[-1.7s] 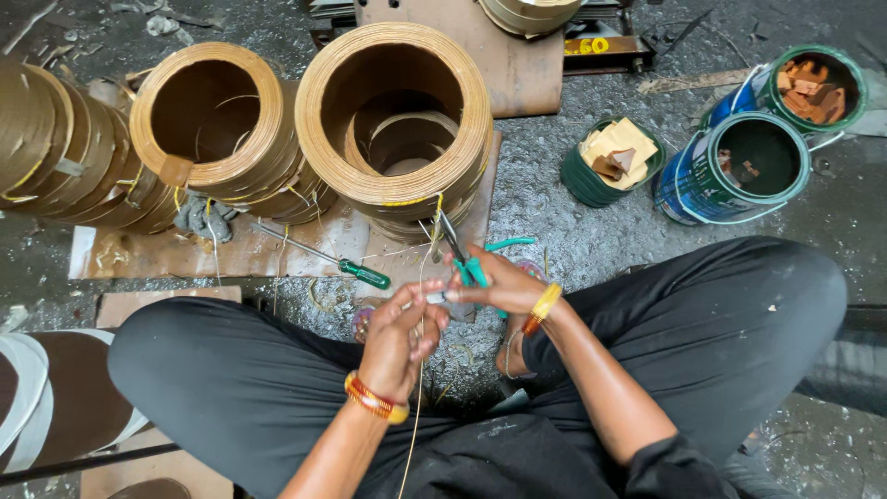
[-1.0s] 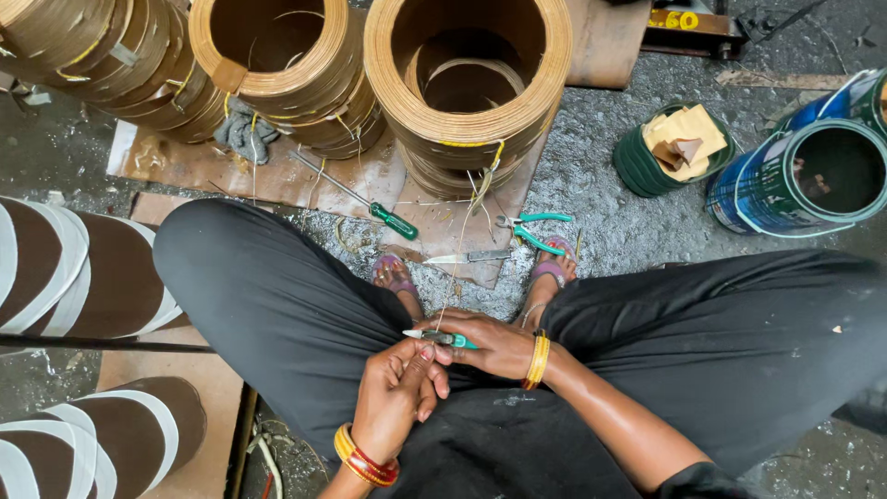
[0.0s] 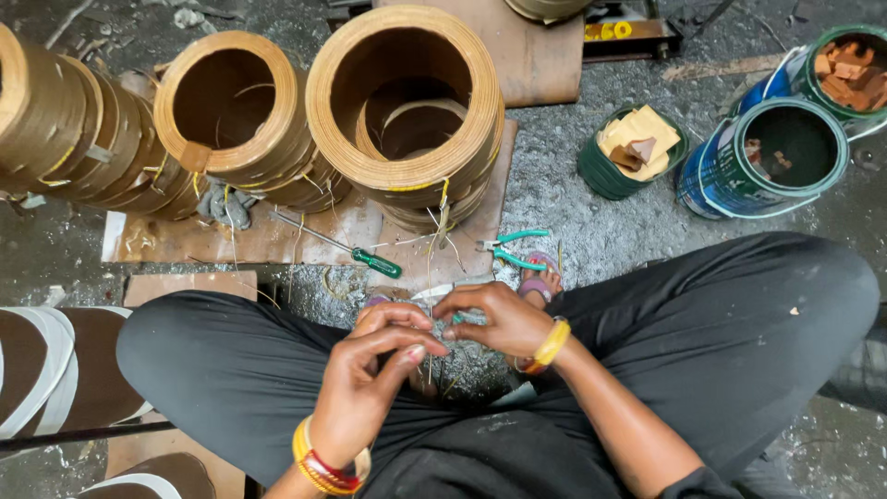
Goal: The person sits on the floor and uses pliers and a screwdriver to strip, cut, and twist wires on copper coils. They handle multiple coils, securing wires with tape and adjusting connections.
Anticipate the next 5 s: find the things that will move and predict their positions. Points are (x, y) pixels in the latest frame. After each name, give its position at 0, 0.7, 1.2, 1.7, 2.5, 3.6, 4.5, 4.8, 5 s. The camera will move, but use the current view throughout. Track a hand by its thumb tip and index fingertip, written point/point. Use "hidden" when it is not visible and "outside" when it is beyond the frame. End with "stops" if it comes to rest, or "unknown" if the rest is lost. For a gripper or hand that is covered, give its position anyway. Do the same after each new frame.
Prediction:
large paper-wrapped coil: (405, 103) (405, 103) (393, 88) (390, 36) (408, 107) (415, 101) (427, 98) stops
length of thin paper-covered wire: (427, 358) (456, 339) (676, 228) (670, 212) (557, 226) (461, 216) (449, 218) (456, 207) (478, 200)
left hand: (420, 351)/(434, 345) (549, 268)/(549, 259) (486, 123)/(453, 88) outside (391, 205)/(400, 140) (385, 166)/(388, 146) (395, 182)/(397, 172) stops
right hand: (455, 339)/(447, 313) (483, 337)/(476, 304) (669, 246)/(674, 217) (694, 204)/(683, 164) (573, 202)/(563, 187) (428, 202)/(427, 210) (423, 217)/(428, 220) (423, 210)/(426, 216) (437, 210)/(432, 225)

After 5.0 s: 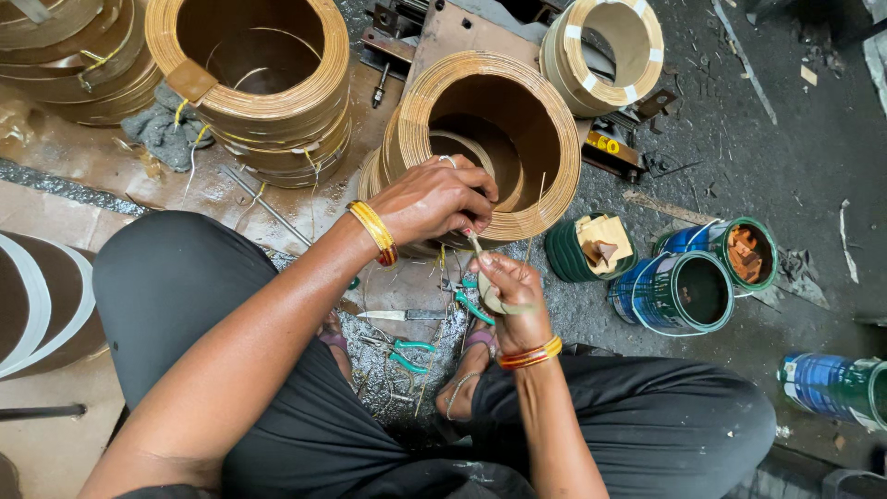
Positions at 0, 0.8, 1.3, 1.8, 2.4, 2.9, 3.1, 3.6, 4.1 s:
teal-handled side cutters: (463, 294) (463, 294) (466, 280) (469, 293) (468, 283) (460, 281) (459, 277) (455, 271) (449, 281)
left hand: (467, 234)/(475, 226) (451, 238)/(449, 249) (445, 233)/(438, 235) (450, 226)/(444, 232) (446, 237)/(440, 239) (444, 243)/(435, 244) (443, 243)/(433, 246) (445, 244)/(432, 245) (431, 253)/(431, 257)
right hand: (483, 263)/(472, 275) (503, 277)/(494, 283) (468, 306)/(470, 271) (481, 303)/(485, 293) (462, 299)/(448, 291) (452, 291)/(454, 291) (448, 288)/(452, 285) (445, 286)/(454, 273) (439, 294)/(439, 280)

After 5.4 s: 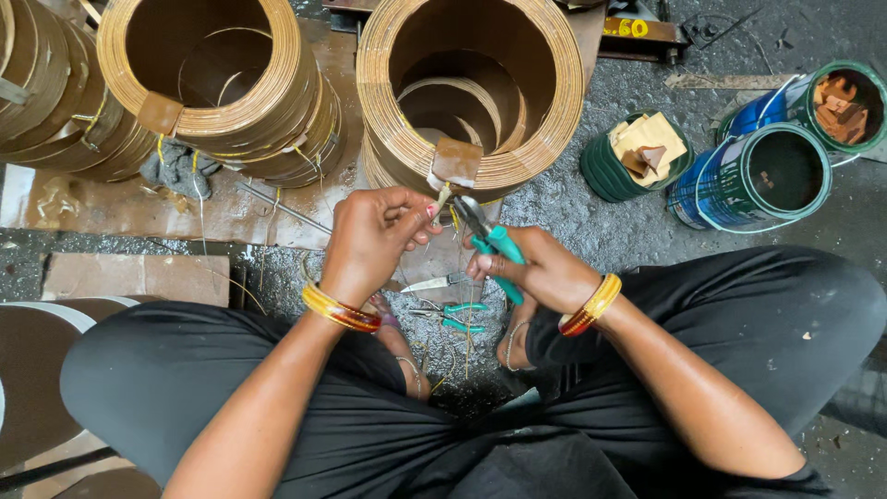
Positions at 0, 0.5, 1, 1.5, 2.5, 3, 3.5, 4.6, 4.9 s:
teal-handled side cutters: (492, 243) (505, 236) (494, 231) (511, 188) (482, 163) (474, 175) (478, 186) (455, 203) (467, 191)
left hand: (429, 206)/(430, 209) (435, 209)/(437, 216) (439, 196)/(441, 204) (446, 183)/(438, 187) (445, 211)/(437, 200) (430, 208)/(426, 207) (426, 202)/(427, 202) (413, 236)/(409, 232) (419, 231)/(423, 233)
right hand: (478, 263)/(469, 258) (476, 251)/(480, 255) (478, 252)/(490, 249) (483, 204)/(494, 192) (470, 184)/(476, 164) (468, 187)/(477, 160) (451, 211)/(474, 179) (447, 207)/(459, 188) (447, 204)/(462, 189)

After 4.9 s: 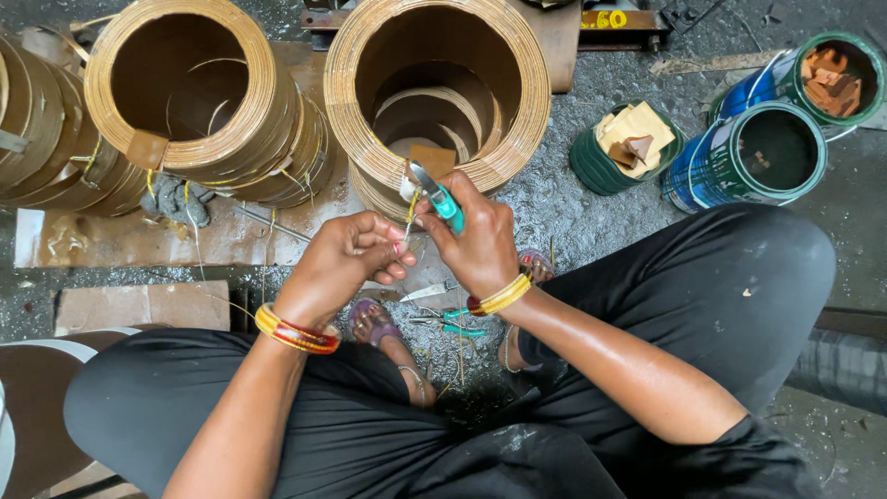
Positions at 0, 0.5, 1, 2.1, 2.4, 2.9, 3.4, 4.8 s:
teal-handled side cutters: (439, 198) (454, 179) (418, 149) (241, 243) (246, 238) (190, 255) hidden (469, 261)
left hand: (398, 241)/(403, 242) (405, 219)/(416, 223) (405, 218)/(419, 223) (412, 220)/(421, 226) (414, 223)/(417, 229) (399, 205)/(405, 237) (398, 267)/(390, 272) (404, 226)/(402, 221)
right hand: (422, 212)/(434, 197) (445, 200)/(453, 188) (420, 179)/(447, 177) (421, 204)/(435, 188) (420, 204)/(436, 189) (415, 222)/(425, 197) (421, 297)/(421, 272) (490, 275)/(490, 273)

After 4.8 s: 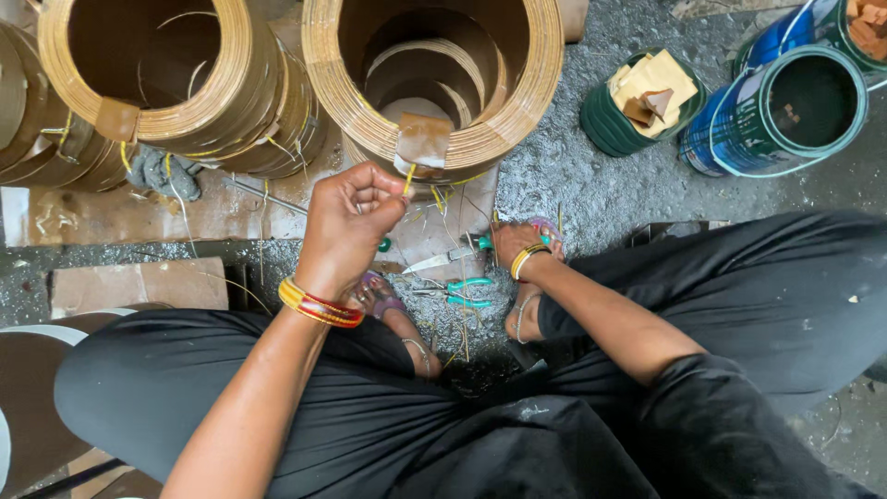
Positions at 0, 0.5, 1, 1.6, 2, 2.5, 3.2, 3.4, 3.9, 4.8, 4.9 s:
teal-handled side cutters: (481, 243) (532, 263) stops
left hand: (407, 205)/(405, 200) (395, 200)/(415, 200) (397, 206)/(397, 208) (420, 220)/(408, 228) (409, 224)/(400, 226) (408, 221)/(401, 225) (403, 225)/(388, 232) (394, 234)/(390, 240) (401, 227)/(391, 229) (391, 220)/(399, 221) (399, 220)/(407, 224)
right hand: (500, 244)/(501, 242) (506, 244)/(513, 226) (432, 192)/(421, 187) (432, 207)/(446, 203) (424, 202)/(423, 200) (422, 199)/(412, 193) (427, 222)/(424, 209) (434, 222)/(422, 210) (431, 208)/(420, 184) (426, 208)/(442, 188) (425, 207)/(447, 193)

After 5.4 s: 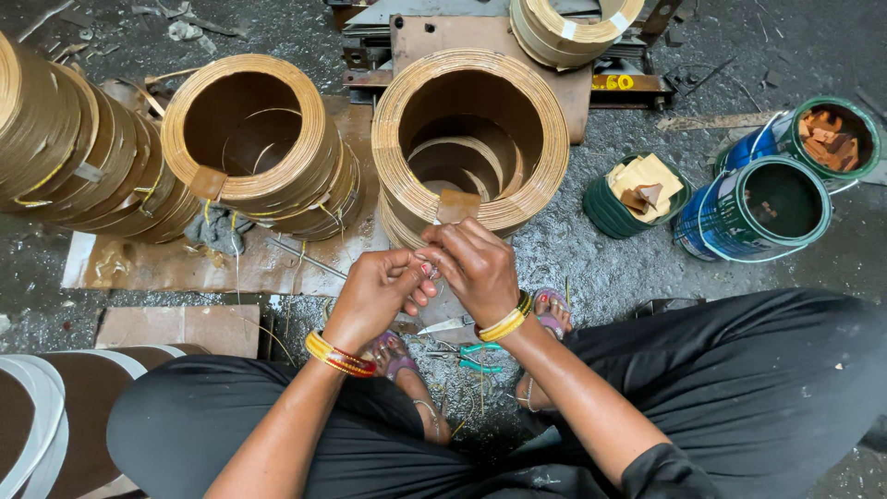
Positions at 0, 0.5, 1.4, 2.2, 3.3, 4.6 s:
teal-handled long-nose pliers: (468, 356) (468, 356) (468, 356) (468, 348) (558, 381) (413, 350)
left hand: (423, 268)/(433, 275) (425, 277)/(432, 288) (445, 274)/(451, 275) (448, 250)/(463, 252) (460, 248)/(471, 252) (471, 241)/(478, 244)
right hand: (427, 252)/(433, 236) (451, 253)/(442, 234) (522, 272)/(520, 266) (480, 353)/(473, 332) (584, 390)/(568, 343) (454, 339)/(449, 350)

